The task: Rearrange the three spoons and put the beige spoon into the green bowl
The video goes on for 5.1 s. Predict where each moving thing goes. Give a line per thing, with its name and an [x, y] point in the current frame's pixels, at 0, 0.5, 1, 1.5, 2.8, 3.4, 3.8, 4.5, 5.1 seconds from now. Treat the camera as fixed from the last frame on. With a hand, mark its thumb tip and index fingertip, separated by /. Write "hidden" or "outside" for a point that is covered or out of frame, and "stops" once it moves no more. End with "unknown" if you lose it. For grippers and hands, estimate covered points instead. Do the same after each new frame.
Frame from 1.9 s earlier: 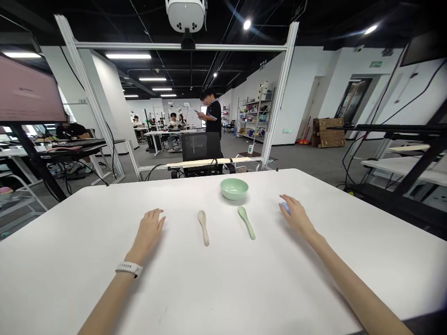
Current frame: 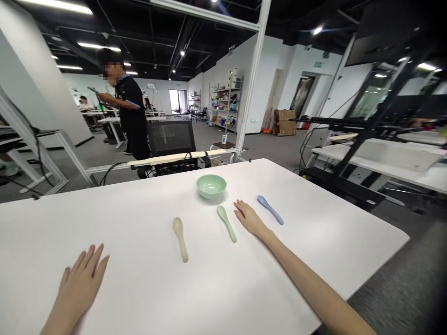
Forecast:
beige spoon: [180, 238] [180, 238] [180, 238] [180, 238] [180, 238] [195, 207] [210, 186] [213, 190] [213, 190]
left hand: [102, 262]/[100, 248] [101, 260]/[100, 247] [102, 261]/[101, 247] [95, 261]/[96, 245] stops
right hand: [235, 210]/[233, 204] [236, 210]/[233, 204] [236, 210]/[233, 204] [236, 210]/[233, 203] [202, 221]/[204, 221] [197, 215]/[193, 211] [212, 186]/[212, 186] [225, 186]/[222, 183] [233, 214]/[232, 205]

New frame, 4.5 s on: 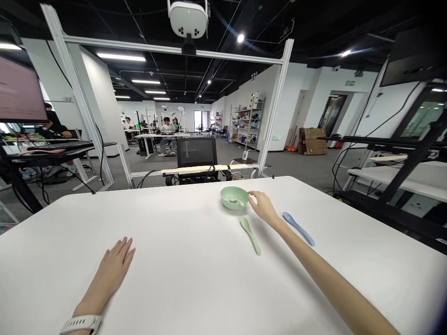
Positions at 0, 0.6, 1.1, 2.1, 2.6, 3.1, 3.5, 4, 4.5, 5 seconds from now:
beige spoon: [237, 201] [237, 201] [236, 200] [219, 198] [251, 220] [234, 222] [209, 240] [201, 243] stops
green spoon: [250, 234] [250, 234] [250, 234] [250, 234] [250, 234] [250, 234] [250, 234] [250, 231] [265, 224] [284, 227]
left hand: [132, 250]/[130, 240] [131, 251]/[130, 240] [131, 250]/[130, 240] [176, 229]/[182, 230] [248, 238]/[239, 231] [241, 231]/[233, 227] [214, 238]/[208, 234] [208, 240]/[200, 235] [207, 241]/[200, 235] [198, 226]/[197, 237]
right hand: [249, 197]/[246, 195] [257, 227]/[255, 219] [241, 195]/[239, 196] [220, 200]/[221, 199] [252, 218]/[251, 221] [240, 225]/[238, 225] [220, 238]/[223, 233] [248, 232]/[252, 230] [267, 228]/[263, 224] [289, 221]/[288, 220]

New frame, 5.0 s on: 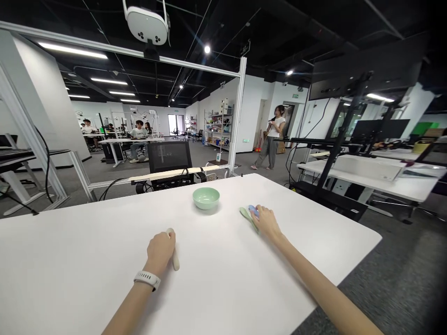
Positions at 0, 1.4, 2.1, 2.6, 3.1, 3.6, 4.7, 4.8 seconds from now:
green spoon: [249, 219] [248, 218] [258, 215] stops
blue spoon: [255, 211] [222, 235] [222, 229] stops
left hand: [171, 231]/[170, 243] [238, 244]/[227, 230] [234, 240]/[226, 225] [235, 240]/[227, 226] [234, 241]/[228, 226] [235, 240]/[227, 224] [79, 279]/[76, 266] [79, 280]/[75, 267]
right hand: [253, 213]/[253, 212] [251, 219]/[252, 220] [263, 216]/[261, 218] [263, 216]/[262, 216] [263, 217]/[261, 217] [263, 216]/[264, 213] [231, 221]/[230, 214] [231, 221]/[230, 214]

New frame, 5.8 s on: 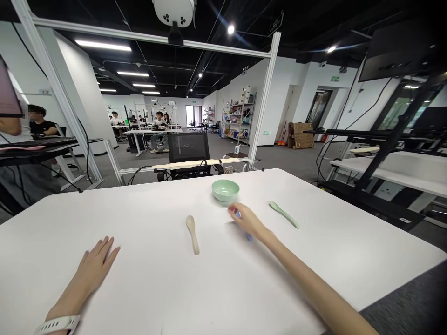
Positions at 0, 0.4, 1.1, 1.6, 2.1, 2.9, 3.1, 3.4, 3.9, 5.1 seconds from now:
beige spoon: [193, 234] [192, 230] [225, 190] [226, 192] [228, 193] [228, 193] [228, 193] [223, 192] [246, 208] [241, 221]
blue spoon: [245, 230] [245, 230] [245, 230] [245, 230] [245, 230] [245, 230] [245, 230] [245, 230] [245, 230] [202, 232]
left hand: [115, 249]/[111, 240] [114, 249]/[112, 239] [112, 250]/[111, 240] [114, 251]/[112, 240] [113, 252]/[112, 240] [113, 251]/[112, 241] [113, 250]/[111, 240] [116, 251]/[114, 239] [183, 236]/[188, 225] [211, 247]/[209, 228]
right hand: [230, 212]/[228, 213] [191, 242]/[190, 237] [226, 192]/[225, 191] [227, 187]/[228, 188] [248, 214]/[244, 207] [245, 197]/[241, 194] [231, 188]/[229, 189] [225, 191]/[225, 193] [247, 210]/[249, 209] [243, 225]/[244, 224]

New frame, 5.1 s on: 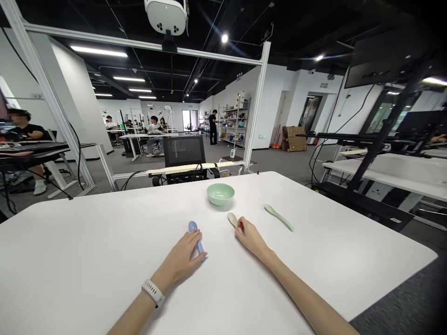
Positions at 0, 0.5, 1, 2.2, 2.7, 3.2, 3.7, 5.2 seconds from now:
beige spoon: [236, 225] [236, 225] [235, 225] [237, 229] [237, 229] [237, 227] [232, 191] [223, 197]
left hand: [206, 254]/[204, 234] [204, 253]/[203, 234] [203, 254]/[203, 235] [157, 241]/[158, 224] [119, 252]/[115, 241] stops
right hand: [238, 229]/[239, 228] [238, 230]/[239, 229] [238, 230]/[238, 228] [247, 215]/[244, 210] [247, 221]/[245, 212] [238, 227]/[242, 228] [235, 196]/[232, 197] [248, 220]/[246, 213]

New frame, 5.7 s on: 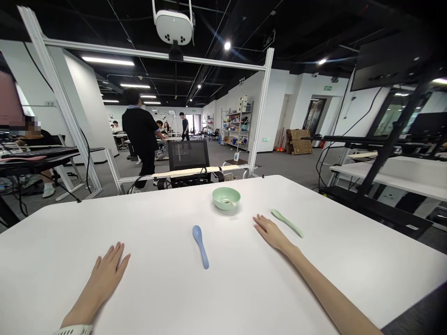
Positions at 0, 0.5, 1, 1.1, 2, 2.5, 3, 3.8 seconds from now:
beige spoon: [229, 202] [229, 201] [229, 192] [235, 195] [243, 232] stops
green spoon: [287, 221] [287, 221] [287, 221] [287, 221] [287, 221] [287, 221] [253, 212] [177, 241]
right hand: [256, 224]/[253, 218] [230, 197]/[230, 198] [230, 194]/[230, 195] [236, 199]/[235, 199] [246, 234]/[245, 234] [266, 217]/[268, 214] [264, 218]/[262, 220] [204, 254]/[196, 237]

